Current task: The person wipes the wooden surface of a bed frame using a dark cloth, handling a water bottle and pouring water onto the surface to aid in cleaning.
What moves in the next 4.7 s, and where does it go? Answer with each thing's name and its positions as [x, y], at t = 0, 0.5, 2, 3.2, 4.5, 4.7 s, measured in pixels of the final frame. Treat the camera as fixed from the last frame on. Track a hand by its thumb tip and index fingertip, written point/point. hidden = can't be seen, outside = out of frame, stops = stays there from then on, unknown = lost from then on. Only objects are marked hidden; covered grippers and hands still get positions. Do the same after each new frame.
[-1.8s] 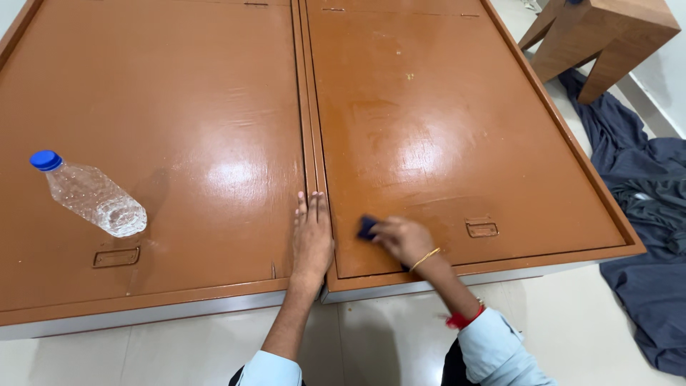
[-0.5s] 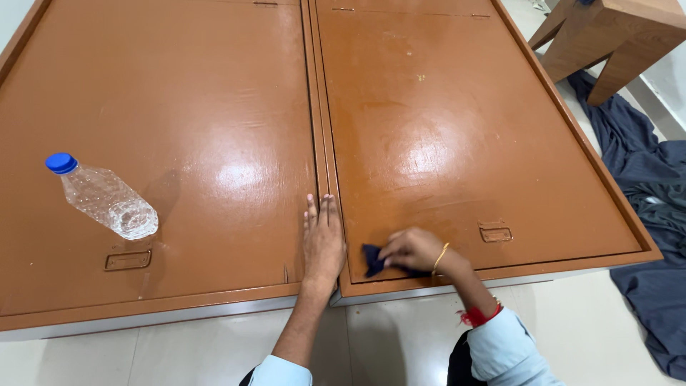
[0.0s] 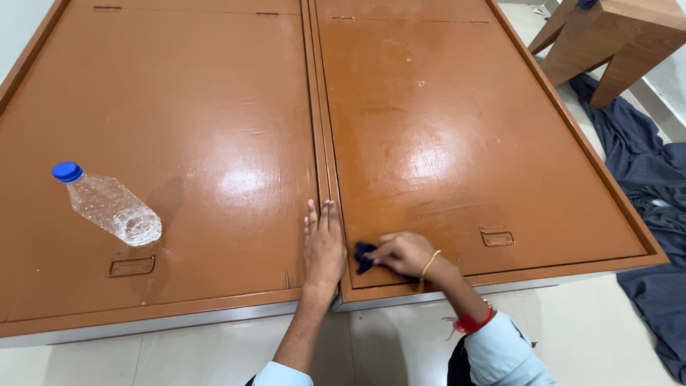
dark navy cloth: [377, 259] [379, 253] [376, 256] [386, 232] [410, 210] [407, 209]
right hand: [380, 257]/[371, 256] [379, 251]/[372, 247] [375, 238]/[371, 231] [386, 224]/[381, 211] [415, 195]/[424, 195] [411, 191]/[420, 187]

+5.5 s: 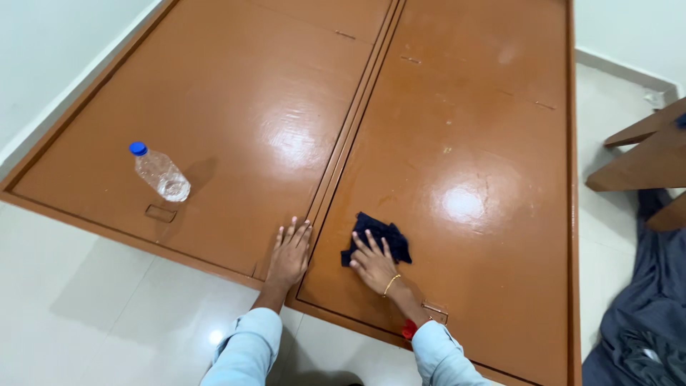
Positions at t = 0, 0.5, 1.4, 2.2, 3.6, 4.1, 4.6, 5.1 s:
dark navy cloth: [376, 241] [365, 235] [382, 193] [364, 212] [375, 177] [373, 176] [373, 151] [382, 132]
left hand: [306, 246]/[309, 227] [308, 232]/[307, 213] [321, 193]/[322, 173] [325, 193]/[325, 171] [339, 164]/[341, 144] stops
right hand: [358, 256]/[359, 247] [349, 251]/[347, 229] [362, 199]/[369, 173] [345, 229]/[347, 205] [355, 189]/[358, 168] [353, 187]/[355, 165] [353, 160]/[357, 140] [363, 138]/[366, 120]

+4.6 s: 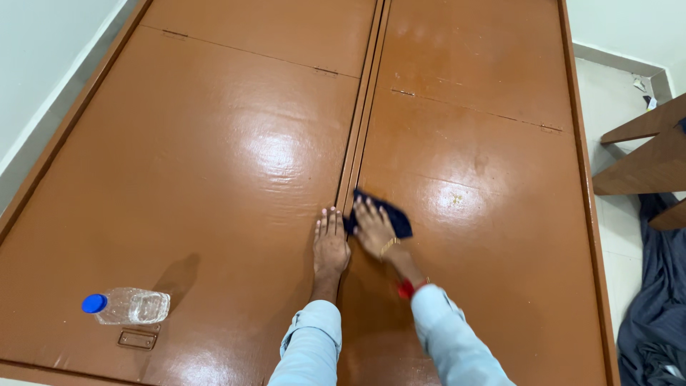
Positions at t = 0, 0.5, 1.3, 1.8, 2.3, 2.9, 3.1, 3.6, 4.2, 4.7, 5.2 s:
dark navy cloth: [377, 216] [384, 189] [384, 196] [393, 218] [395, 184] [388, 178] [394, 199] [383, 179] [405, 191] [429, 199] [433, 224]
left hand: [341, 237]/[336, 211] [340, 238]/[337, 212] [341, 239]/[337, 212] [341, 221]/[339, 197] [346, 208]/[342, 183] stops
right hand: [356, 229]/[357, 203] [363, 199]/[363, 176] [365, 209]/[366, 184] [374, 230]/[376, 206] [376, 191]/[382, 167] [370, 186]/[371, 163] [382, 211]/[377, 189] [360, 193]/[361, 169] [382, 201]/[384, 178] [408, 200]/[417, 178] [414, 229]/[417, 204]

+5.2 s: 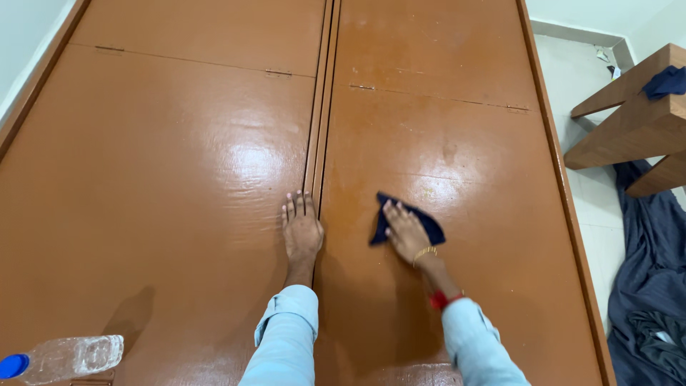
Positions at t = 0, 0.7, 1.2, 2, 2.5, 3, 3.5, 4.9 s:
dark navy cloth: [405, 222] [407, 228] [404, 248] [383, 211] [356, 242] [377, 205] [402, 186] [354, 159]
right hand: [387, 230]/[386, 204] [386, 240]/[385, 214] [384, 262]/[385, 234] [372, 222]/[373, 197] [340, 261]/[330, 234] [357, 217]/[353, 191] [382, 189]/[385, 167] [334, 165]/[333, 142]

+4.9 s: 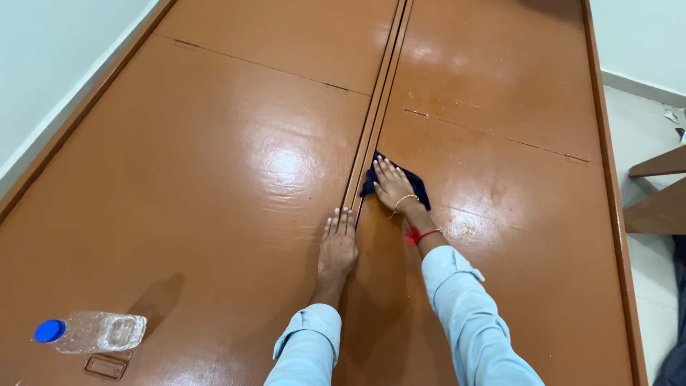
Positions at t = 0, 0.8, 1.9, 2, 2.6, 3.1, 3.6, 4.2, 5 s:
dark navy cloth: [394, 182] [411, 203] [433, 234] [436, 211] [462, 282] [457, 282] [453, 270] [432, 293] [403, 269]
right hand: [374, 186]/[376, 163] [388, 208]/[392, 185] [410, 235]/[418, 210] [416, 207]/[426, 185] [438, 289]/[450, 259] [435, 285]/[447, 257] [422, 264]/[438, 240] [402, 287]/[419, 264] [375, 274]/[382, 246]

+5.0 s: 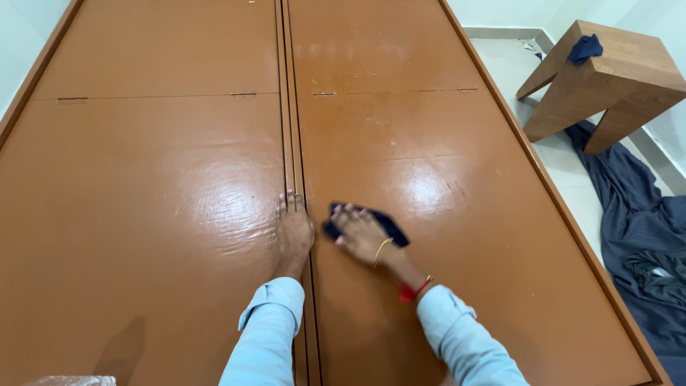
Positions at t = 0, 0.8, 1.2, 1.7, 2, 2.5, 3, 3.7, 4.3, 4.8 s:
dark navy cloth: [363, 225] [371, 227] [390, 187] [404, 222] [384, 189] [419, 229] [356, 240] [370, 227] [400, 212] [427, 226]
right hand: [340, 240]/[337, 213] [353, 243]/[347, 218] [366, 189]/[372, 167] [387, 232]/[382, 208] [360, 192]/[365, 170] [397, 239]/[397, 212] [330, 262]/[325, 234] [344, 244]/[343, 219] [376, 218]/[379, 193] [404, 230]/[405, 206]

